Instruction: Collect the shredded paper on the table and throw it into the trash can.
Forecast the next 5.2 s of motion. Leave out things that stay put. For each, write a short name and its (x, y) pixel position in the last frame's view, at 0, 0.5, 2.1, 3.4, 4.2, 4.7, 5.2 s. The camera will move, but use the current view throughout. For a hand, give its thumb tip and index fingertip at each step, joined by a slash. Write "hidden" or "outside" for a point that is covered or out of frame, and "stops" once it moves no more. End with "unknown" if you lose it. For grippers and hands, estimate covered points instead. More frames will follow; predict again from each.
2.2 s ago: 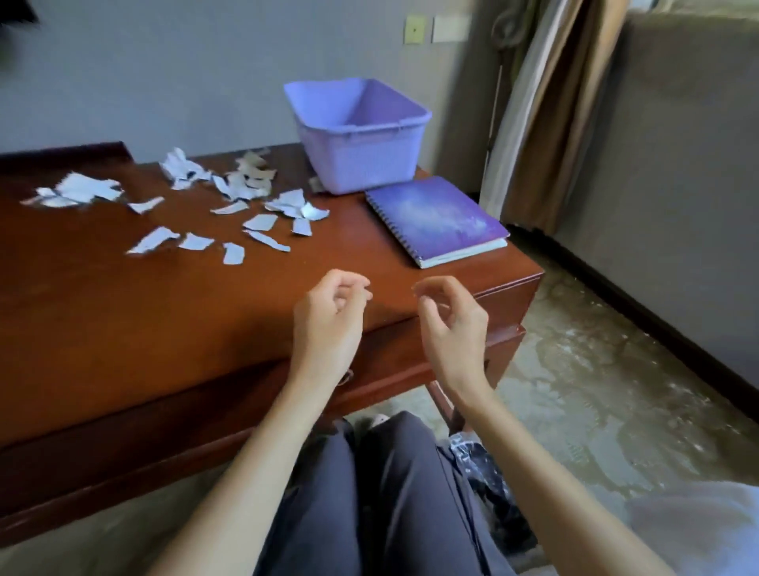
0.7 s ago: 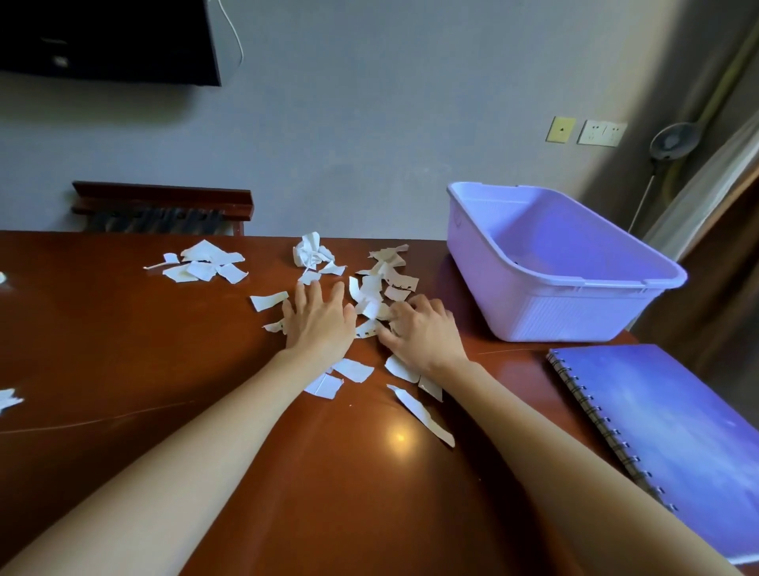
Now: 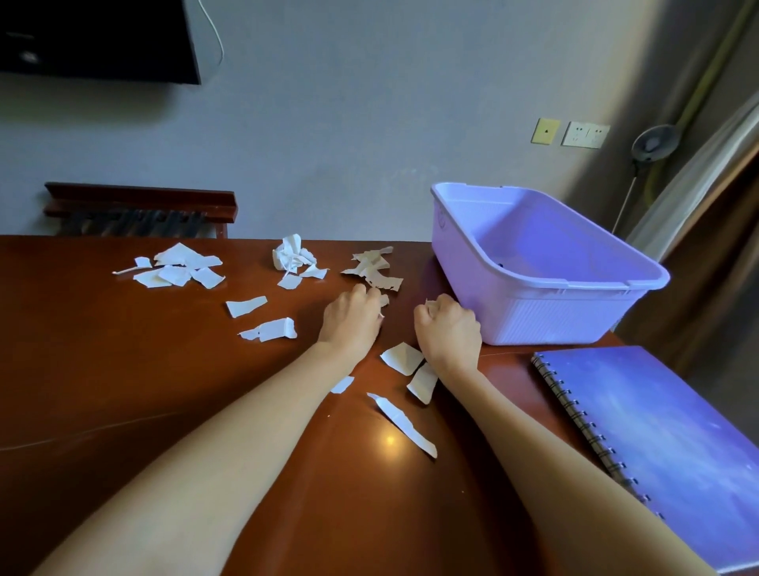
bunch of torn paper scraps: (375, 309) (426, 362) outside outside hidden hidden hidden
bunch of torn paper scraps: (431, 308) (479, 334) outside hidden hidden hidden hidden
bunch of white paper scraps: (273, 330) (273, 330) (273, 330) (273, 330) (273, 330) (273, 330) (262, 310)
bunch of torn paper scraps: hidden hidden hidden hidden (401, 339) (401, 339) (361, 319)
left hand: (380, 304)/(376, 284) (430, 341)/(414, 329) outside outside (398, 502)/(370, 423) (350, 356)/(327, 315) (310, 303)/(282, 281)
right hand: (432, 304)/(433, 318) (468, 329)/(464, 345) outside outside (471, 537)/(512, 453) (391, 345)/(438, 304) (340, 302)/(347, 284)

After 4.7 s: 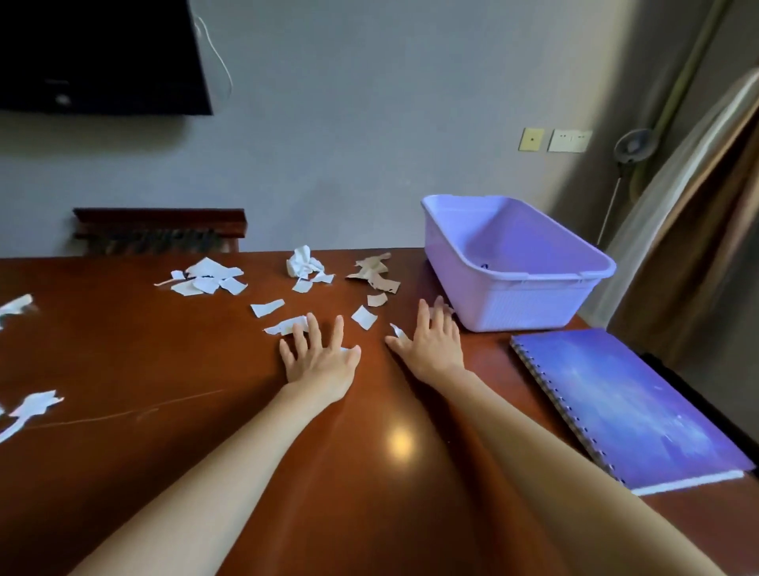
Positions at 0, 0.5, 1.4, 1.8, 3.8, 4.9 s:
bunch of white paper scraps: (291, 327) (280, 309) (335, 353) (295, 353) outside hidden
bunch of torn paper scraps: (397, 330) (364, 317) (421, 325) (421, 348) outside hidden
left hand: (355, 340)/(335, 309) (320, 301)/(296, 284) (336, 322)/(330, 344) (325, 335)/(298, 314) outside unknown
right hand: (388, 330)/(426, 296) (345, 299)/(350, 284) (415, 313)/(424, 329) (412, 335)/(421, 354) outside unknown

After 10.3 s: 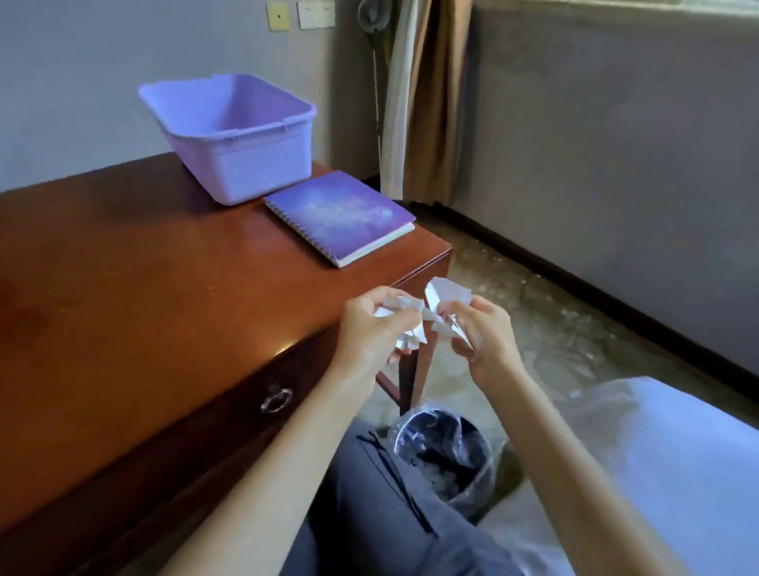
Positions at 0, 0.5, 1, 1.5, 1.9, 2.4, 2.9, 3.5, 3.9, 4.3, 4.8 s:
crumpled white paper with scraps: (404, 323) (424, 419) (423, 471) (435, 483) (435, 483) hidden hidden hidden hidden hidden hidden
bunch of beige paper scraps: (448, 308) (455, 429) (447, 480) (446, 487) (446, 487) hidden hidden hidden hidden hidden hidden
left hand: (412, 318)/(416, 310) (441, 404)/(442, 405) (431, 440)/(426, 444) (428, 427)/(424, 433) (433, 363)/(443, 372) (161, 355)/(197, 350) outside outside outside outside outside
right hand: (437, 314)/(445, 314) (460, 427)/(465, 426) (458, 462)/(459, 457) (460, 457)/(458, 459) (467, 381)/(455, 379) (264, 334)/(243, 338) outside outside outside outside outside

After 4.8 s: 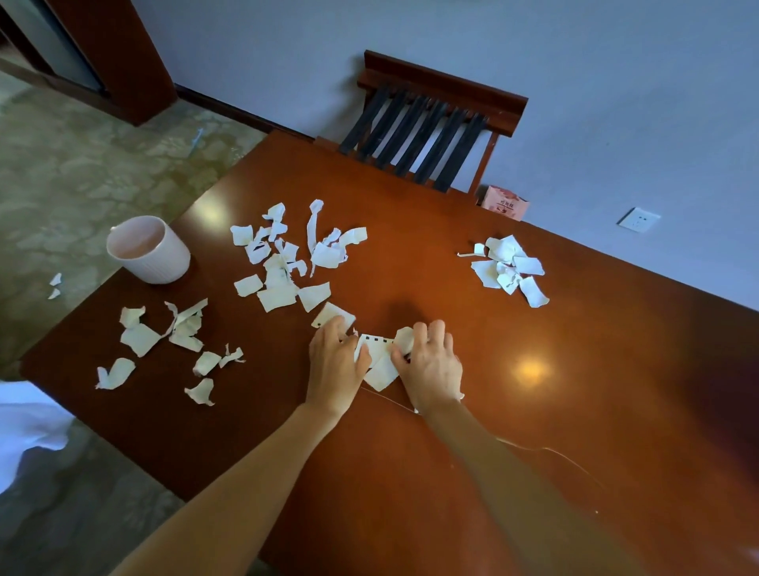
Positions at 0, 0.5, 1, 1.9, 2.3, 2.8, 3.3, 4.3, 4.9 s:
bunch of white paper scraps: (351, 338) (361, 325) (393, 364) outside outside outside outside outside hidden
bunch of white paper scraps: (409, 340) (447, 336) (488, 373) outside outside outside outside outside hidden
left hand: (362, 361)/(358, 356) (371, 321)/(364, 322) (403, 368)/(387, 342) outside outside outside outside outside outside
right hand: (391, 351)/(412, 353) (456, 314)/(459, 316) (503, 350)/(505, 356) outside outside outside outside outside outside

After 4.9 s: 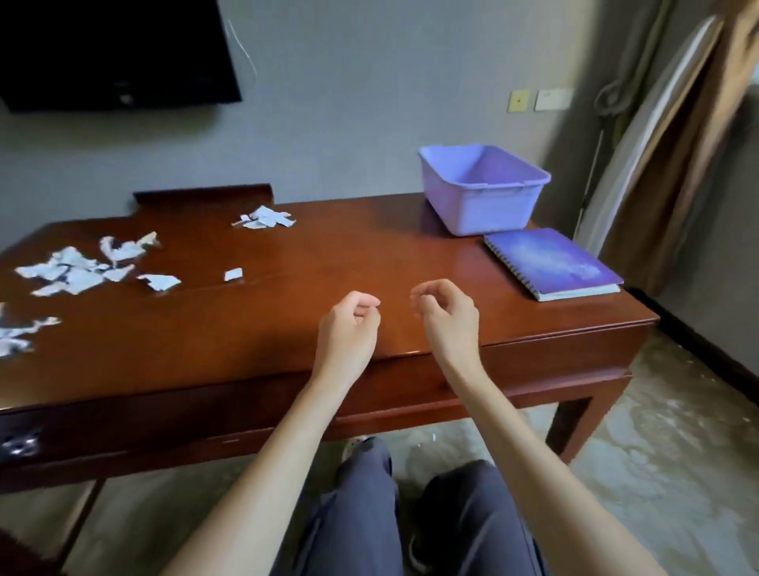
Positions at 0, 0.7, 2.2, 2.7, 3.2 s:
bunch of torn paper scraps: outside outside outside outside (69, 326)
bunch of torn paper scraps: (7, 335) (7, 335) outside (41, 300) (87, 292)
left hand: (370, 306)/(383, 301) (165, 273)/(136, 253) outside outside (70, 336)/(52, 321)
right hand: (424, 298)/(407, 295) (208, 267)/(233, 256) outside (30, 299)/(36, 290) (79, 289)/(83, 277)

